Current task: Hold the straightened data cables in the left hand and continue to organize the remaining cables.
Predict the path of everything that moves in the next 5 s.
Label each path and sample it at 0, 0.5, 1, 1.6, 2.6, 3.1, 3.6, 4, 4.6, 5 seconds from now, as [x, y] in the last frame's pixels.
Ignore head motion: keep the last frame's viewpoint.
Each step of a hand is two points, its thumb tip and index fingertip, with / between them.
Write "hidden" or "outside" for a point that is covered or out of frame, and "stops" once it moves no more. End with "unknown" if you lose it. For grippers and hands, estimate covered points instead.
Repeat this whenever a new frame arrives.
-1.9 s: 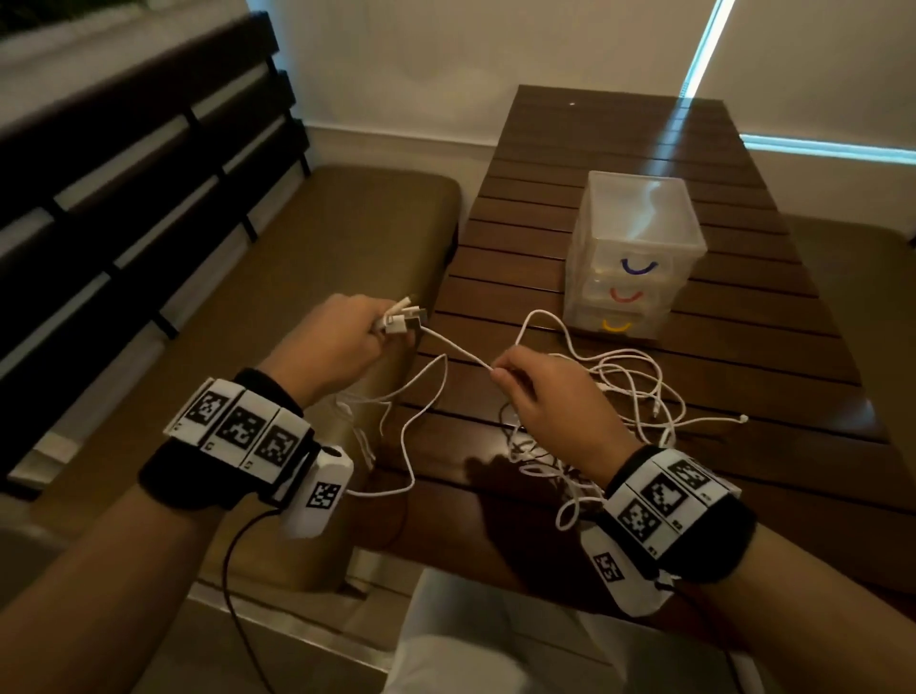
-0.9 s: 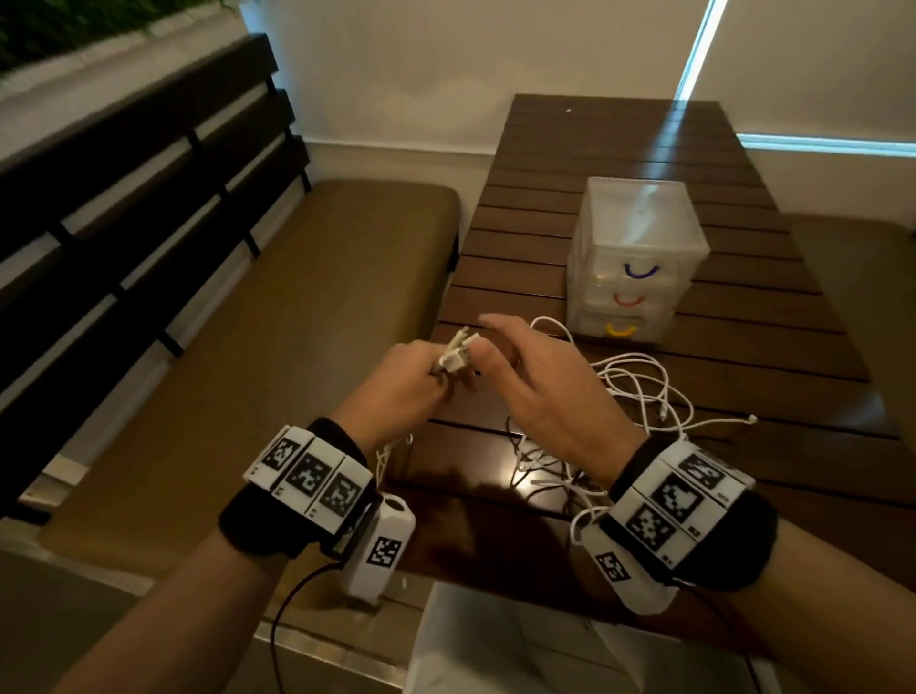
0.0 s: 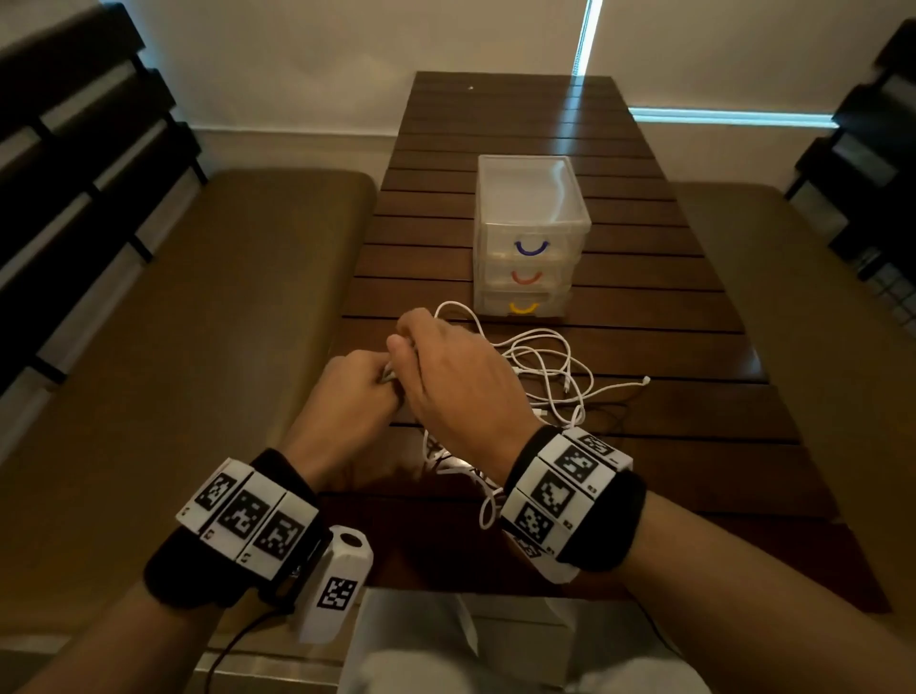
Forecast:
bundle of white data cables: [389, 373] [385, 383] [402, 379] [419, 374] [316, 337] [311, 334] [209, 301] [369, 338] [322, 323] [333, 326]
tangled pile of white and black cables: [530, 386] [530, 386] [530, 386] [485, 425] [487, 400] [487, 400] [487, 400] [465, 435] [467, 430] [487, 442]
left hand: [412, 370]/[408, 404] [402, 383]/[410, 406] [412, 397]/[401, 404] [428, 364]/[439, 411] [351, 312]/[393, 353] [352, 315]/[409, 327] [240, 264]/[265, 353] [407, 324]/[436, 346] [355, 308]/[370, 345] [368, 309]/[408, 312]
right hand: [392, 333]/[398, 344] [399, 341]/[413, 370] [390, 344]/[410, 373] [519, 359]/[519, 351] [388, 364]/[381, 391] [364, 415]/[359, 402] [383, 391]/[420, 411] [421, 365]/[452, 391] [438, 354]/[450, 380] [430, 361]/[449, 383]

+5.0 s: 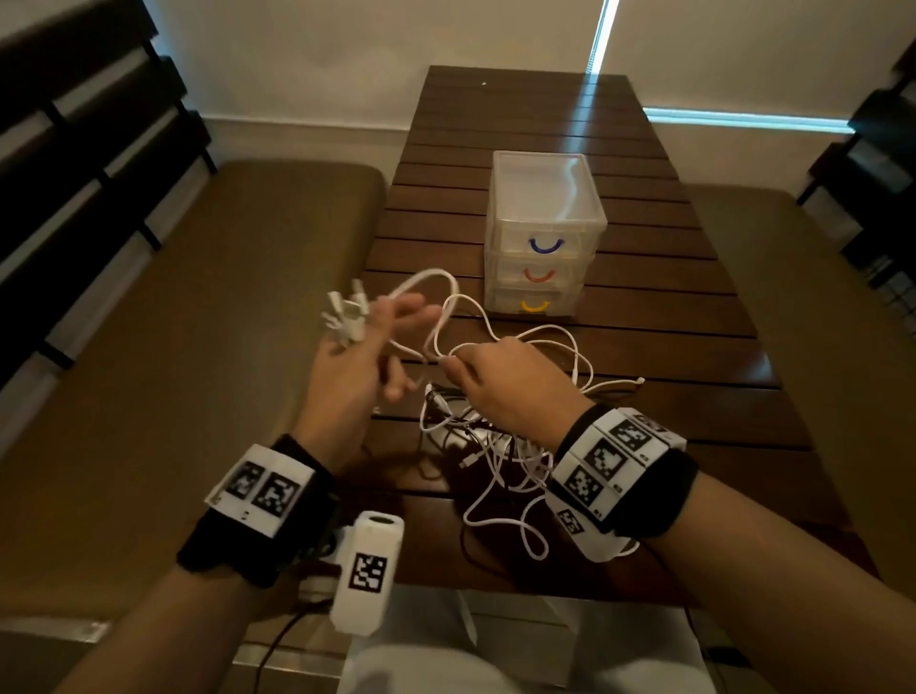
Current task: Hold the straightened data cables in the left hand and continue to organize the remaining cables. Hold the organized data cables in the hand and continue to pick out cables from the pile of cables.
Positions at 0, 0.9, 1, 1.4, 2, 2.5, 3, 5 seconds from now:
bundle of white data cables: [348, 318] [356, 325] [417, 360] [342, 313] [196, 328] [170, 330] [321, 336] outside
tangled pile of white and black cables: [498, 439] [504, 430] [501, 434] [508, 428] [490, 439] [467, 424] [491, 398] [491, 398]
left hand: [383, 302]/[422, 306] [379, 324]/[404, 328] [426, 365]/[447, 365] [349, 320]/[374, 334] [209, 331]/[228, 333] [202, 314]/[230, 325] [347, 309]/[375, 287] [244, 518]/[258, 504]
right hand: [442, 356]/[460, 379] [476, 358]/[491, 395] [463, 357]/[474, 392] [494, 356]/[508, 393] [418, 377]/[437, 409] [333, 389]/[367, 413] [306, 410]/[292, 370] outside

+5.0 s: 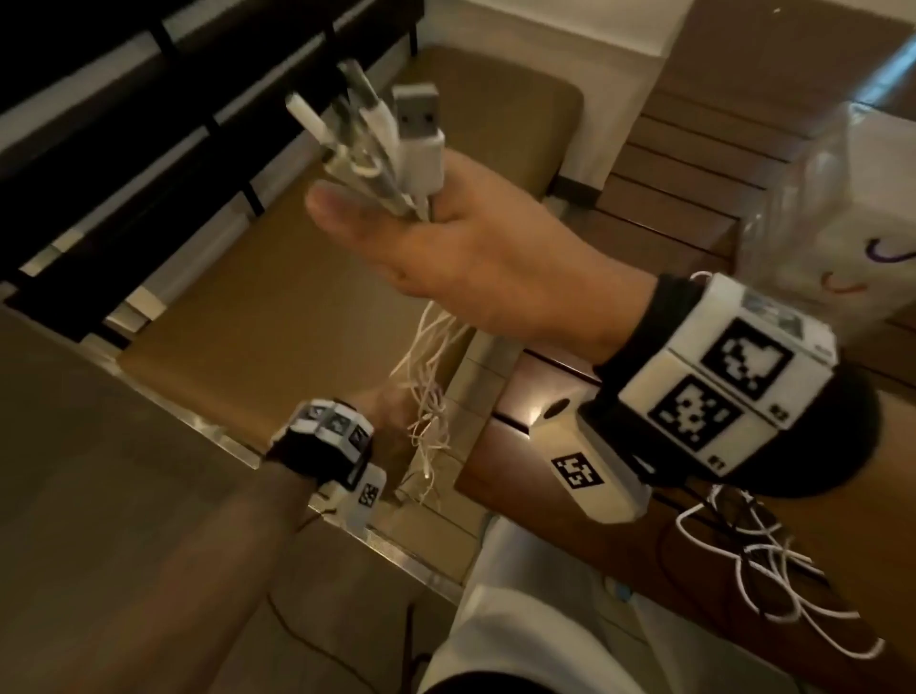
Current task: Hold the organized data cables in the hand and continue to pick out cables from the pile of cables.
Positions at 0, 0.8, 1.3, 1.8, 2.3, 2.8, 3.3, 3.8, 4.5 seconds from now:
bundle of white data cables: [384, 157] [665, 219] [800, 251] [823, 265] [698, 312] [689, 324] [654, 299] [657, 297] [639, 297]
tangled pile of white and black cables: [751, 551] [751, 551] [751, 551] [751, 551] [802, 435] [827, 453] [911, 463] outside [906, 467]
left hand: [417, 421]/[431, 412] [673, 289]/[650, 283] [758, 344]/[746, 348] [778, 297]/[794, 334] [723, 312]/[712, 386] [713, 325]/[704, 396] [693, 298]/[695, 369] [685, 290]/[685, 364] [682, 274]/[734, 337]
right hand: [316, 188]/[350, 245] [612, 203]/[568, 185] [758, 214]/[752, 208] [800, 253]/[774, 248] [688, 442]/[691, 439] [730, 436]/[712, 410] [702, 410]/[713, 409] [820, 288]/[772, 320] [700, 375]/[674, 375]

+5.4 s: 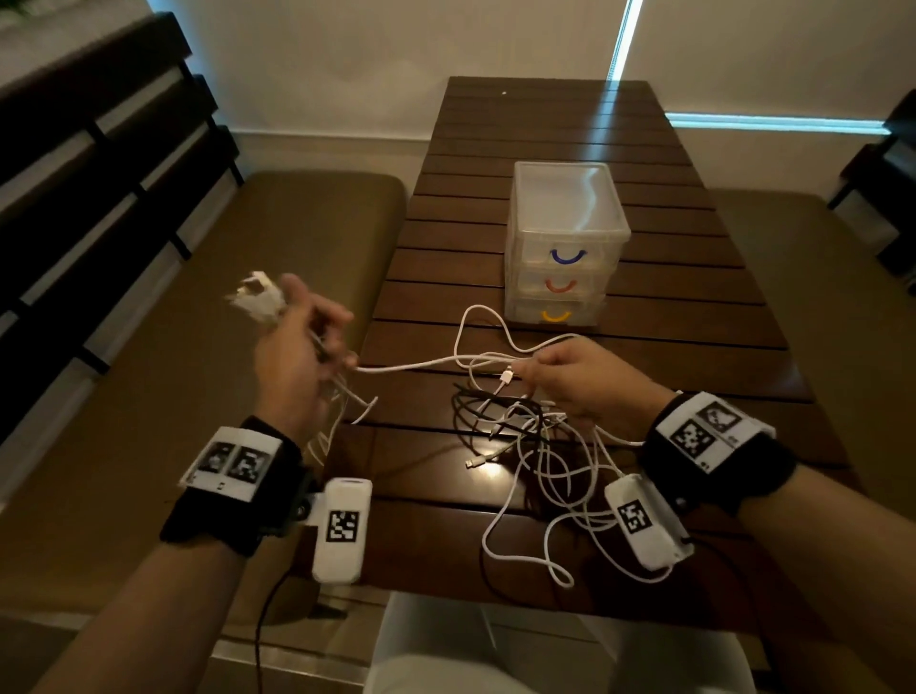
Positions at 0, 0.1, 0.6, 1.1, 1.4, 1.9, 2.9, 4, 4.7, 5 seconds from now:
bundle of white data cables: [262, 301] [373, 315] [391, 321] [308, 304] [484, 392] [332, 317] [350, 355] [269, 310] [151, 305] [272, 337]
tangled pile of white and black cables: [532, 432] [533, 430] [540, 422] [533, 420] [545, 425] [529, 414] [468, 387] [488, 392] [508, 373] [521, 380]
left hand: [297, 277]/[351, 314] [405, 306]/[436, 305] [409, 318]/[420, 349] [337, 279]/[372, 302] [496, 403]/[502, 422] [355, 312]/[370, 338] [371, 358]/[392, 324] [301, 291]/[340, 310] [187, 294]/[216, 301] [289, 334]/[314, 351]
right hand: [511, 363]/[522, 396] [501, 358]/[506, 389] [530, 400]/[535, 426] [526, 404]/[550, 444] [502, 420]/[525, 444] [524, 423]/[557, 455] [417, 241]/[415, 259] [477, 411]/[502, 425] [524, 342]/[531, 367] [537, 283]/[533, 312]

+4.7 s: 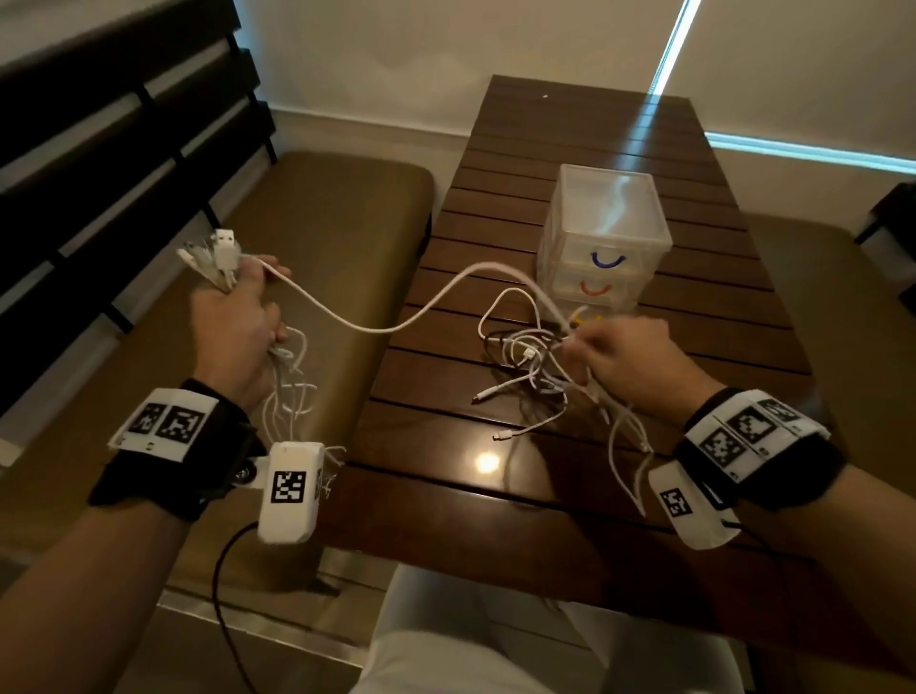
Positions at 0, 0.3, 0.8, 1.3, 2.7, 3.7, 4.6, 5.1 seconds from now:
bundle of white data cables: [218, 263] [323, 307] [326, 302] [268, 320] [470, 355] [560, 383] [280, 253] [295, 254]
tangled pile of white and black cables: [541, 368] [557, 374] [535, 393] [535, 393] [566, 391] [657, 447] [546, 375] [555, 391]
left hand: [250, 257]/[277, 266] [339, 306]/[361, 325] [352, 320]/[380, 317] [295, 309]/[330, 349] [482, 358]/[511, 386] [565, 391]/[595, 381] [315, 232]/[356, 271] [330, 235]/[372, 275]
right hand: [563, 338]/[566, 363] [586, 281]/[579, 309] [431, 337]/[430, 357] [459, 381]/[443, 357] [506, 401]/[504, 375] [620, 335]/[565, 339] [558, 365]/[558, 348] [453, 419]/[451, 393]

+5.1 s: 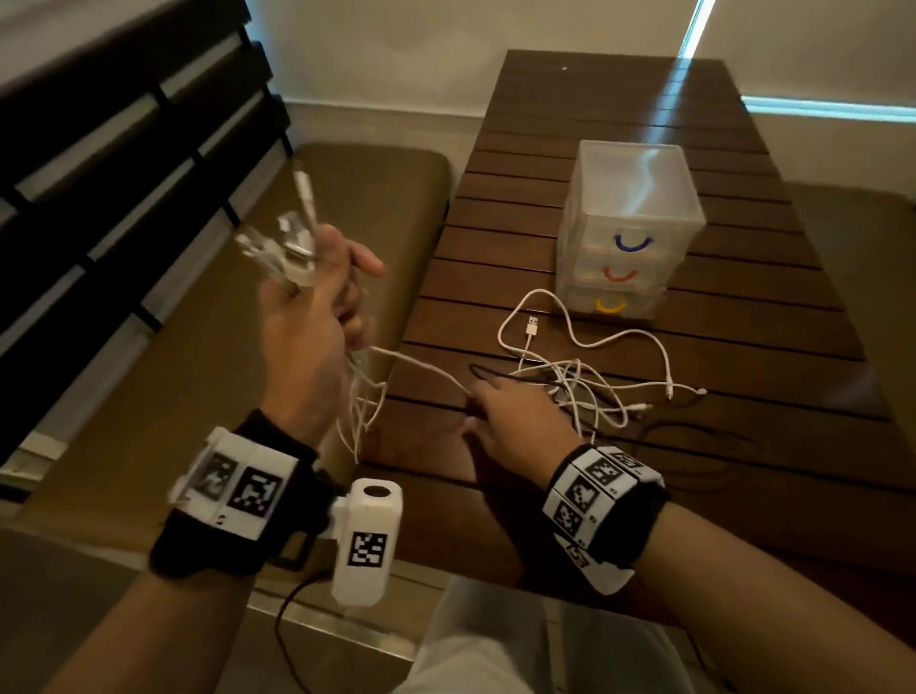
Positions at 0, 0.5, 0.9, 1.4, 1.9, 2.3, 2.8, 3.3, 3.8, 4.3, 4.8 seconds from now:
bundle of white data cables: [288, 253] [371, 308] [439, 352] [435, 350] [360, 293] [474, 374] [302, 266] [497, 384] [283, 251] [166, 267] [250, 286]
tangled pile of white and black cables: [575, 386] [589, 373] [612, 392] [612, 392] [612, 392] [624, 402] [632, 378] [631, 408] [606, 398] stops
left hand: [325, 231]/[371, 272] [422, 281]/[435, 340] [468, 357]/[475, 384] [467, 346]/[458, 383] [400, 277]/[431, 305] [480, 385]/[496, 400] [340, 232]/[387, 267] [487, 395]/[484, 425] [323, 231]/[346, 248] [200, 242]/[231, 255] [284, 261]/[311, 275]
right hand: [468, 417]/[467, 389] [503, 378]/[515, 402] [451, 319]/[437, 276] [475, 311]/[442, 309] [503, 446]/[517, 453] [507, 431]/[535, 441] [553, 375]/[551, 384] [518, 401]/[517, 416] [556, 388]/[554, 395] [610, 404]/[613, 405] [519, 401]/[532, 380]

